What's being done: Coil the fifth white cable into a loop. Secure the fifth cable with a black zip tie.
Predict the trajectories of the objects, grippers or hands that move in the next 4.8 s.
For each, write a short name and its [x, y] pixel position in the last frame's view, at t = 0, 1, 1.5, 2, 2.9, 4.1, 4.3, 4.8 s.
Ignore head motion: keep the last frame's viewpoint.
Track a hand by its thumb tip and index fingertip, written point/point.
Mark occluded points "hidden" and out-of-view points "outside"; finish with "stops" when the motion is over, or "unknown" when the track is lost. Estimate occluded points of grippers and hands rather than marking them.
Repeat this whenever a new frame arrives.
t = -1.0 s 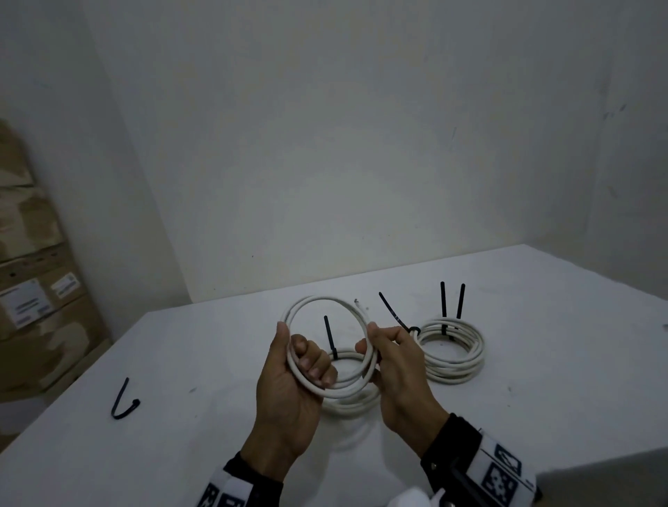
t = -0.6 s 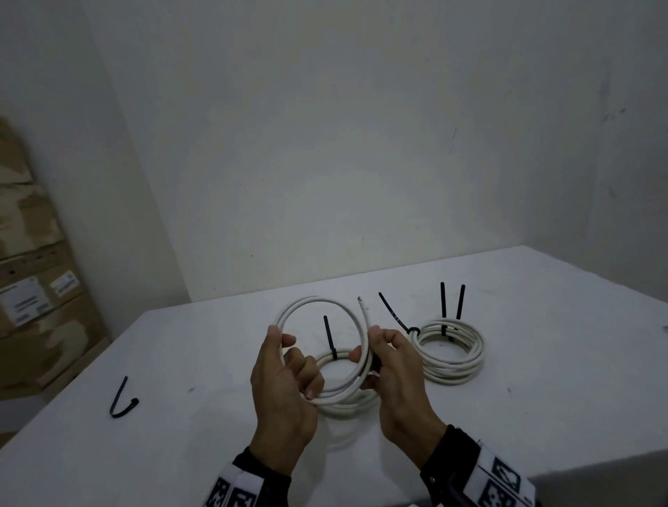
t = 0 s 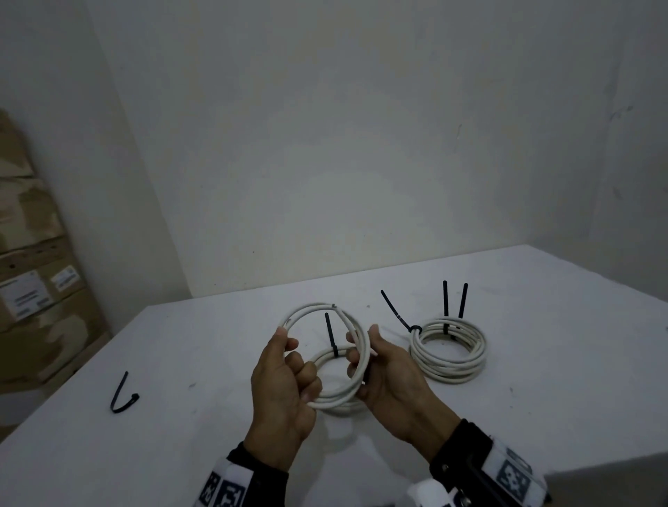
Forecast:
white cable coil: [325, 355] [325, 367] [309, 394] [281, 400] [41, 456] [422, 343] [427, 333] [408, 332]
black zip tie: [119, 398] [119, 398] [119, 398] [119, 398] [98, 398] [427, 315] [437, 307] [419, 294]
left hand: [283, 328]/[292, 345] [286, 334]/[297, 352] [280, 344]/[294, 362] [251, 354]/[260, 366] [9, 412]/outside [413, 283]/[407, 294] [418, 275]/[403, 292] [399, 273]/[410, 275]
right hand: [365, 326]/[346, 340] [344, 333]/[348, 356] [298, 346]/[290, 319] [275, 344]/[272, 346] [132, 400]/[129, 399] [424, 314]/[412, 312] [439, 303]/[431, 297] [426, 328]/[416, 318]

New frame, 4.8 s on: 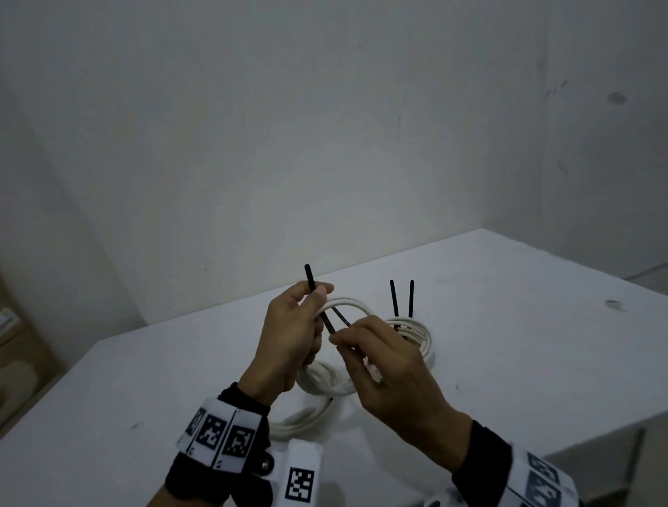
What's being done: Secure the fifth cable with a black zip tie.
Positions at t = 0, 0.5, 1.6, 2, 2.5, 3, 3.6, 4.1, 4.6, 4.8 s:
white cable coil: [336, 347] [351, 350] [354, 346] [353, 349] [356, 388] [367, 405] [374, 396] [342, 386] [319, 367] [304, 380]
black zip tie: [325, 314] [362, 313] [364, 324] [365, 329] [368, 328] [368, 308] [357, 295] [297, 302] [275, 306] [256, 324]
left hand: [321, 286]/[335, 286] [346, 299]/[362, 282] [349, 304]/[366, 292] [349, 310]/[367, 298] [359, 303]/[374, 295] [378, 333]/[371, 346] [368, 310]/[358, 329] [318, 311]/[311, 330] [276, 367]/[282, 358] [262, 385]/[270, 378]
right hand: [342, 345]/[332, 336] [365, 292]/[361, 279] [367, 289]/[363, 277] [367, 298]/[359, 284] [365, 296]/[371, 304] [370, 255]/[383, 268] [350, 288]/[353, 299] [346, 308]/[343, 304] [350, 341]/[342, 325] [332, 351]/[332, 342]

